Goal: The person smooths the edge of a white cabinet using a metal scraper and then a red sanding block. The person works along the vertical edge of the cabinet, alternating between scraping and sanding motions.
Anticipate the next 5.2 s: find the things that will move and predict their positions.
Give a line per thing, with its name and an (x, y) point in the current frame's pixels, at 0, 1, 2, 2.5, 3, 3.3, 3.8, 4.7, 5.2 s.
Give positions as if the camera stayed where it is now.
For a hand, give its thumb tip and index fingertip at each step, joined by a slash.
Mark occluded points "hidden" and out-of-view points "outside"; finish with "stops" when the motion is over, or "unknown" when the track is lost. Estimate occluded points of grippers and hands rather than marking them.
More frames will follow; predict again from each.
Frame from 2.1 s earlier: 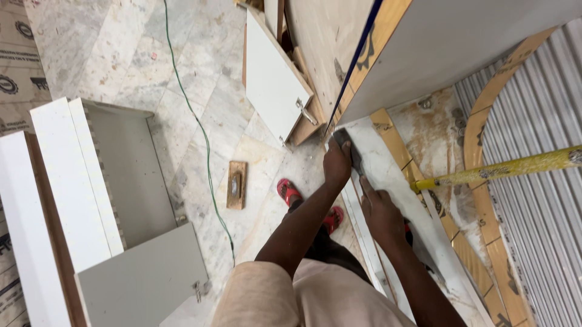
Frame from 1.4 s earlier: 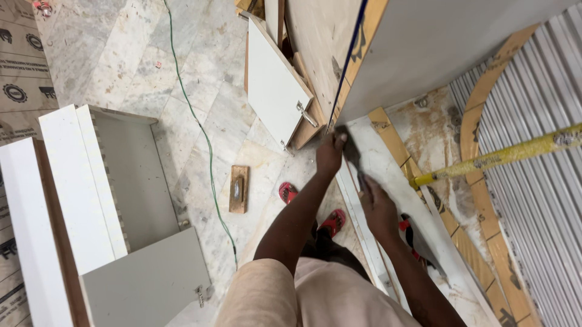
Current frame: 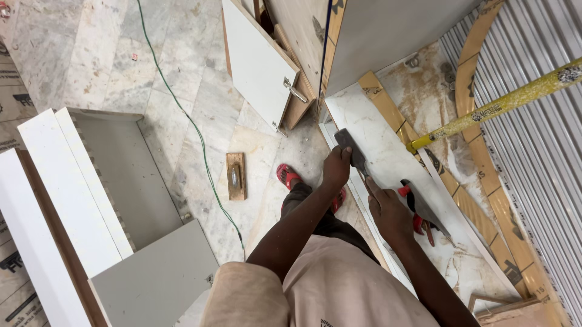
wide metal chisel with wooden handle: (364, 173) (361, 179) (359, 172) (359, 178) (356, 177) (361, 176) (360, 170) (356, 171) (357, 163)
right hand: (369, 198)/(370, 177) (364, 206)/(365, 184) (359, 204)/(363, 182) (361, 205)/(367, 182) (358, 202)/(364, 179) (362, 203)/(368, 181) (363, 200)/(369, 179) (359, 198)/(363, 174) (360, 196)/(364, 173)

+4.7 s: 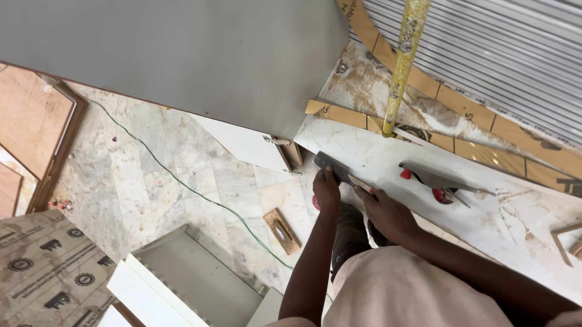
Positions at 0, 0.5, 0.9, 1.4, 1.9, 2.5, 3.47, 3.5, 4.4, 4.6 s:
wide metal chisel with wooden handle: (352, 181) (348, 174) (346, 173) (346, 169) (349, 178) (341, 173) (336, 171) (336, 171) (335, 178) (330, 170)
left hand: (326, 160)/(332, 167) (325, 160)/(333, 170) (324, 157)/(331, 167) (323, 155)/(329, 163) (331, 164)/(330, 172) (325, 159)/(327, 170) (319, 156)/(322, 166) stops
right hand: (364, 204)/(354, 182) (365, 202)/(355, 181) (361, 200)/(352, 179) (360, 196)/(350, 176) (364, 206)/(355, 185) (355, 197)/(346, 177) (348, 196)/(340, 175) (348, 195)/(339, 174) (343, 201)/(336, 178) (343, 198)/(337, 176)

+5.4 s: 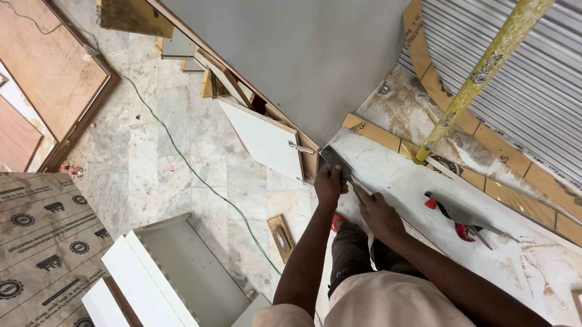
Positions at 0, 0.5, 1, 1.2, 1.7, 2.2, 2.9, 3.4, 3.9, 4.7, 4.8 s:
wide metal chisel with wooden handle: (352, 180) (380, 214) (382, 210) (376, 204) (355, 207) (370, 225) (365, 204) (378, 172) stops
left hand: (339, 166)/(339, 176) (348, 173)/(347, 178) (273, 121)/(245, 128) (252, 137)/(239, 135) (305, 147)/(291, 154) (308, 148)/(304, 151) (337, 218)/(333, 218) (357, 231)/(356, 236) (375, 222)/(367, 202) (428, 243)/(419, 228) (420, 243)/(407, 228)
right hand: (359, 209)/(359, 186) (386, 239)/(393, 226) (386, 238)/(394, 230) (372, 229)/(376, 224) (349, 230)/(348, 230) (360, 242)/(366, 246) (364, 220)/(367, 221) (381, 186)/(386, 175) (427, 265)/(428, 247) (496, 288)/(514, 264) (488, 279)/(503, 251)

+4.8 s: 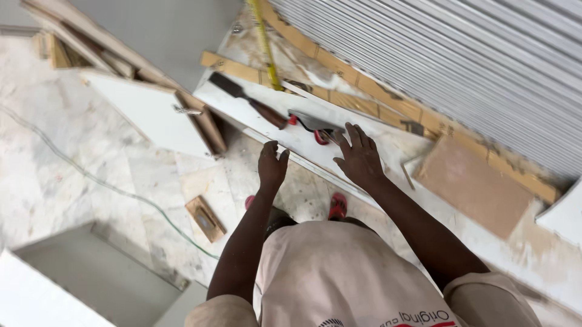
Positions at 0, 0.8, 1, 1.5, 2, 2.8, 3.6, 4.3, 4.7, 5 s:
wide metal chisel with wooden handle: (249, 100) (261, 107) (311, 132) (378, 150) (383, 136) stops
red and black hand plane: (314, 127) (367, 173) (399, 181) (447, 198) (377, 173) (339, 170) (289, 137) (342, 173) (262, 129) (337, 165)
left hand: (288, 150)/(275, 142) (290, 115)/(283, 124) (342, 150)/(332, 154) (415, 170)/(396, 173) (359, 181)/(361, 183) (340, 165)/(334, 168) (280, 138)/(280, 141) (333, 173)/(331, 174) (254, 129)/(257, 131) (326, 163)/(322, 164)
right hand: (336, 161)/(337, 132) (371, 187)/(378, 170) (406, 190)/(403, 177) (455, 221)/(451, 193) (385, 189)/(385, 160) (358, 187)/(349, 177) (300, 150)/(294, 144) (353, 185)/(342, 177) (269, 141)/(262, 134) (345, 177)/(336, 168)

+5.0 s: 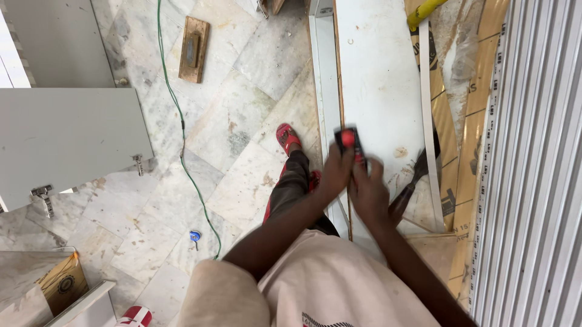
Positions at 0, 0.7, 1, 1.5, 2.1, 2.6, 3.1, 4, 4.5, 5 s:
red and black hand plane: (354, 157) (354, 62) (358, 176) (348, 81) (356, 187) (348, 32) (354, 187) (355, 173) (353, 191) (352, 130)
left hand: (351, 148)/(346, 143) (347, 61)/(341, 54) (352, 168)/(347, 151) (341, 79)/(340, 67) (351, 180)/(346, 163) (338, 26)/(337, 16) (347, 181)/(335, 160) (349, 165)/(337, 144) (345, 185)/(337, 166) (344, 124)/(337, 108)
right hand: (351, 180)/(354, 164) (351, 92)/(356, 76) (354, 198)/(356, 183) (347, 109)/(349, 95) (353, 207)/(354, 190) (338, 57)/(345, 37) (348, 211)/(351, 191) (347, 195)/(353, 175) (345, 215)/(350, 200) (350, 154)/(353, 138)

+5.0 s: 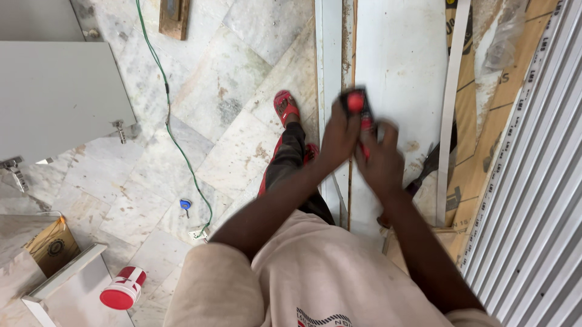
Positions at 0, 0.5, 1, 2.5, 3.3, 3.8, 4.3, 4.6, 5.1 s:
red and black hand plane: (362, 122) (360, 147) (357, 20) (370, 172) (377, 111) (374, 5) (372, 128) (381, 42) (377, 49)
left hand: (353, 114)/(346, 94) (354, 135)/(351, 118) (348, 12)/(347, 2) (364, 168)/(363, 145) (372, 102)/(373, 93) (365, 2)/outside (367, 124)/(363, 102) (372, 36)/(375, 26) (371, 43)/(373, 36)
right hand: (358, 149)/(362, 133) (356, 173)/(362, 151) (353, 54)/(358, 33) (363, 196)/(369, 178) (377, 141)/(382, 128) (372, 40)/(378, 27) (371, 158)/(376, 140) (378, 77)/(385, 61) (377, 85)/(384, 71)

